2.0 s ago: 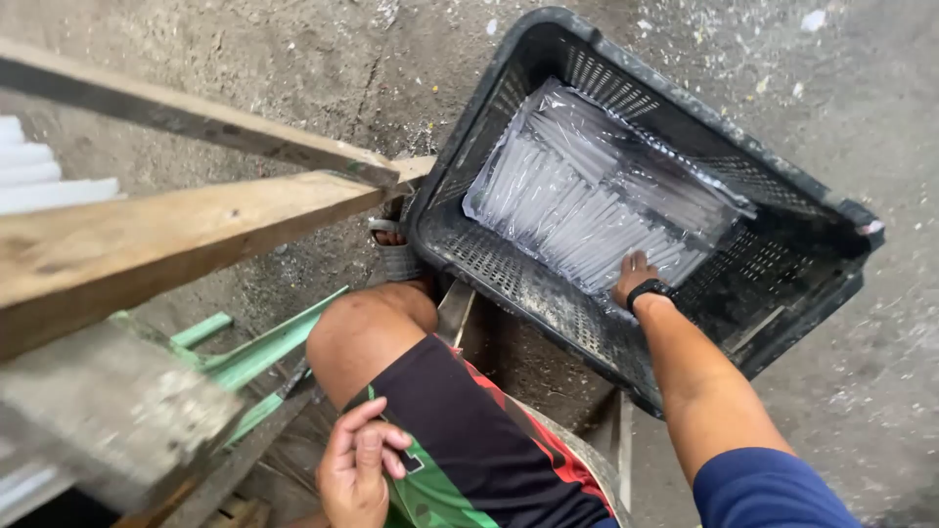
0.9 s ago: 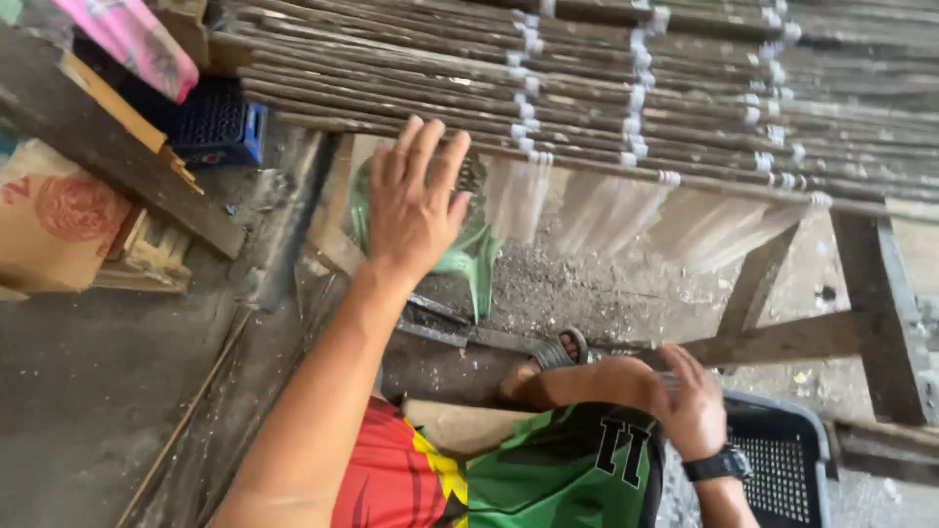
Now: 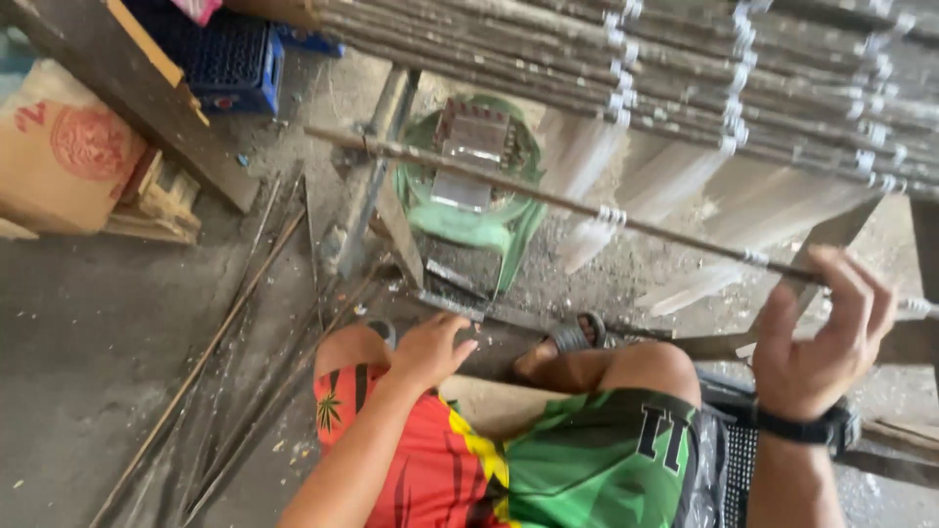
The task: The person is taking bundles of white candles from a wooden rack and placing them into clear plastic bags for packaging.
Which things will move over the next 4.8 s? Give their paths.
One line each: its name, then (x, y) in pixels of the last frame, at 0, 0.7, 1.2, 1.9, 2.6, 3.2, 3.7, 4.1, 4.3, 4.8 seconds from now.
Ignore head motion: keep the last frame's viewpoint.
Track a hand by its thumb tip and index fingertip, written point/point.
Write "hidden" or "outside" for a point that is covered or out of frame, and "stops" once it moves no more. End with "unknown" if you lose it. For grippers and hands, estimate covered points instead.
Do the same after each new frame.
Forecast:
long wooden rod: (660, 233) (647, 228) (675, 226) (702, 199) (593, 230) stops
bundle of white candles: (590, 241) (590, 241) (573, 241) (316, 163) (500, 356) (497, 337) (500, 339) (489, 339) (488, 338) (457, 330)
left hand: (475, 342)/(467, 327) (483, 299)/(469, 262) (595, 281)/(587, 276) (331, 136)/(335, 166) (517, 343)/(515, 349) (507, 319)/(506, 331) (511, 321)/(511, 337) (498, 318)/(492, 324) (498, 315)/(497, 327) (469, 334)/(471, 335)
right hand: (786, 287)/(815, 259) (656, 233)/(680, 199) (647, 227)/(660, 210) (713, 212)/(731, 210) (586, 253)/(611, 224) (494, 144)/(502, 161) (498, 154)/(500, 151) (499, 111)/(496, 126) (522, 92)/(524, 101) (503, 246)/(501, 238)

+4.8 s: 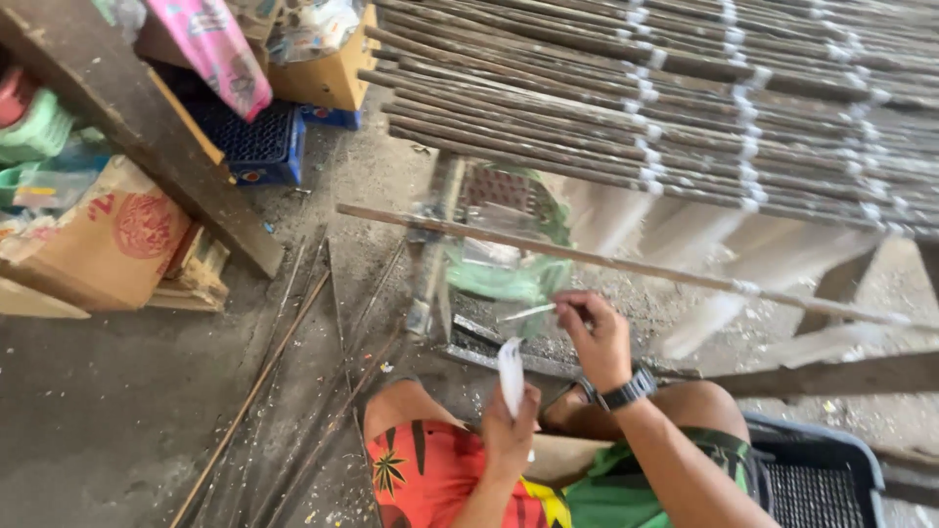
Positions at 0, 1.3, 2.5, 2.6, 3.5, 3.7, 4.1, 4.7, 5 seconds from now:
bundle of white candles: (514, 389) (628, 491) (595, 489) (589, 489) (607, 496) (590, 507) (597, 477) (643, 494) outside
clear plastic bag: (531, 315) (659, 512) (645, 492) (643, 485) (657, 449) (615, 429) (595, 473) (665, 472) outside
left hand: (532, 393)/(532, 393) (669, 524)/(645, 507) (633, 503)/(619, 506) (631, 511)/(616, 512) (624, 527)/(600, 509) (611, 520)/(618, 509) (593, 450)/(605, 463) (661, 518)/(621, 437) outside/(690, 457)
right hand: (564, 307)/(560, 299) (675, 513)/(687, 523) (677, 500)/(679, 502) (677, 494)/(679, 491) (656, 474)/(645, 469) (616, 509)/(604, 504) (610, 460)/(603, 455) (692, 506)/(686, 506) (741, 526)/(684, 475)

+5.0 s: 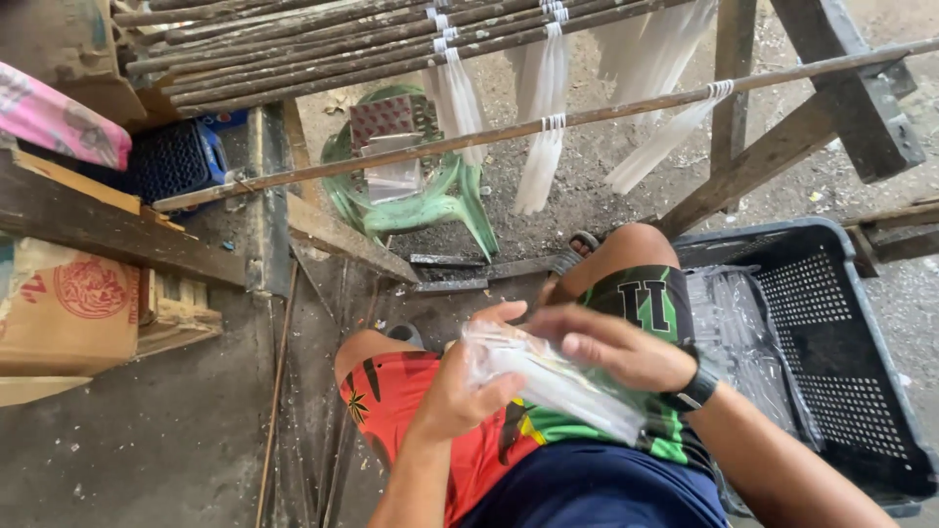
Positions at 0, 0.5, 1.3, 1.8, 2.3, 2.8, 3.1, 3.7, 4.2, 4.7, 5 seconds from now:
bundle of white candles: (555, 384) (529, 347) (563, 336) (660, 317) (849, 419) (717, 343) (713, 308) (712, 289) hidden hidden hidden
bundle of white candles: (540, 167) (540, 167) (540, 167) (540, 167) (540, 167) (540, 167) (540, 167) (540, 167) (540, 167) (542, 229) (490, 225)
clear plastic bag: (550, 381) (525, 332) (562, 322) (669, 304) (860, 420) (724, 341) (719, 307) (712, 287) hidden hidden hidden
left hand: (523, 374)/(516, 305) (517, 343)/(504, 311) (573, 330)/(547, 283) (622, 381)/(612, 354) (673, 385)/(663, 385) (683, 371)/(671, 383) (687, 362)/(678, 377) (620, 272)/(608, 266) (533, 199)/(501, 158) (565, 218)/(564, 196) (513, 219)/(516, 220)
right hand: (575, 345)/(541, 321) (531, 371)/(515, 341) (568, 346)/(558, 326) (713, 316)/(687, 291) (862, 410)/(870, 403) (729, 340)/(728, 339) (725, 308)/(726, 317) (717, 317)/(715, 315) (699, 200)/(704, 198) (585, 128)/(586, 102) (620, 105)/(622, 91)

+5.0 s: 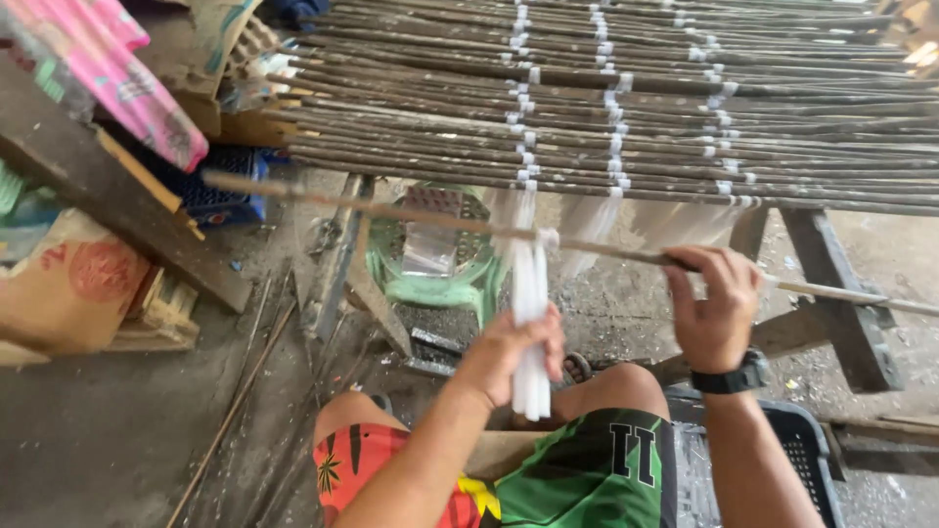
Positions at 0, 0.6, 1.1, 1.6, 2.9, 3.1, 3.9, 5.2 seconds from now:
long wooden rod: (587, 246) (571, 252) (572, 261) stops
bundle of white candles: (531, 326) (186, 319) (435, 391) (421, 382) (410, 386) (435, 394) (364, 377) (517, 420)
clear plastic bag: hidden hidden hidden (439, 238) (478, 371) (520, 436) (505, 396) (540, 424)
left hand: (557, 327)/(558, 328) (217, 320)/(214, 308) (448, 376)/(443, 378) (422, 351)/(420, 354) (426, 383)/(427, 383) (460, 406)/(465, 388) (397, 381)/(399, 384) (536, 452)/(529, 444)
right hand: (666, 263)/(669, 253) (647, 261)/(647, 256) (476, 316)/(468, 317) (443, 236)/(450, 252) (500, 338)/(487, 327) (536, 405)/(516, 388) (615, 440)/(602, 442) (545, 437)/(552, 442)

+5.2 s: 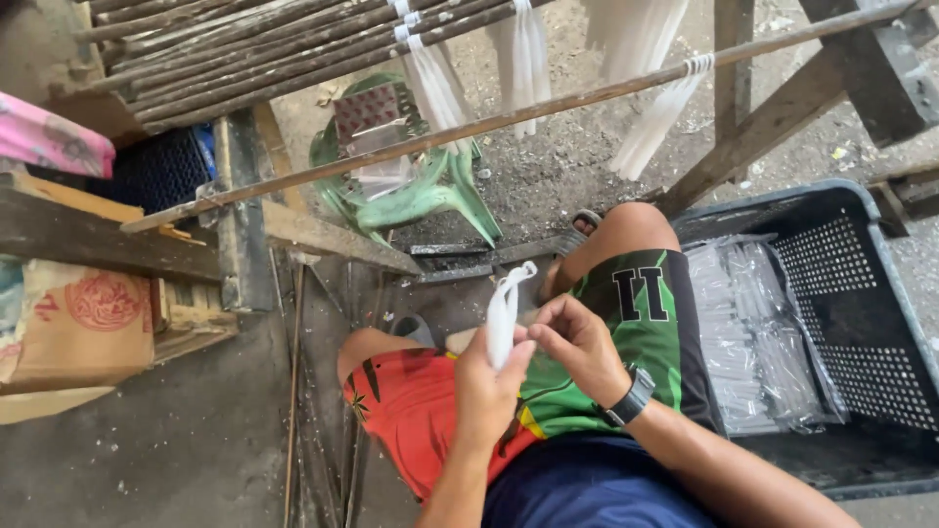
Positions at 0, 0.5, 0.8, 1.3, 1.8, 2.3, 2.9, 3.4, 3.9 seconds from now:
bundle of white candles: (502, 320) (486, 327) (468, 329) (514, 362) (510, 346) (515, 330) (512, 339) (514, 360) (606, 317)
clear plastic bag: (525, 315) (528, 322) (522, 326) (523, 298) (509, 280) (516, 316) (515, 333) (507, 349) (603, 300)
left hand: (525, 346)/(518, 339) (511, 338)/(506, 332) (492, 336)/(487, 332) (522, 394)/(516, 387) (533, 348)/(537, 335) (494, 325)/(513, 330) (532, 352)/(520, 332) (493, 328)/(472, 288) (537, 304)/(512, 262)
right hand: (536, 326)/(544, 328) (541, 333)/(538, 332) (552, 321)/(547, 322) (538, 312)/(533, 311) (506, 337)/(501, 335) (517, 316)/(516, 314) (516, 302)/(502, 301) (514, 368)/(500, 354) (618, 319)/(605, 293)

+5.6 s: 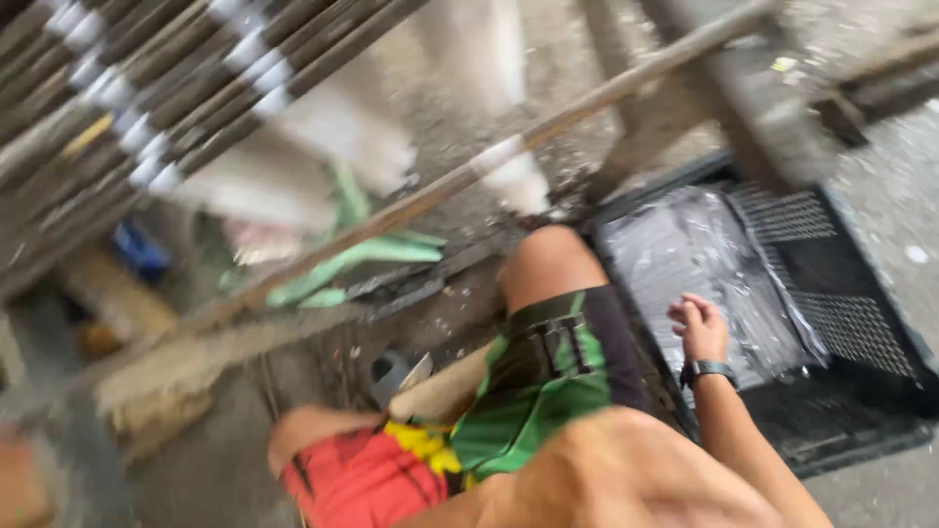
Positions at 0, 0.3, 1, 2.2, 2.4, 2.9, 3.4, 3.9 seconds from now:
long wooden rod: (337, 246) (337, 246) (364, 209) (424, 156) (393, 151) (223, 290) (71, 403) (209, 465)
bundle of white candles: (514, 176) (514, 176) (533, 164) (268, 410) (167, 430) outside (393, 493) (370, 445)
right hand: (682, 300)/(680, 295) (604, 267)/(599, 255) (535, 156)/(521, 108) (478, 162)/(444, 142) (530, 118)/(491, 92) (357, 221)/(315, 233) outside (316, 282)/(317, 279)

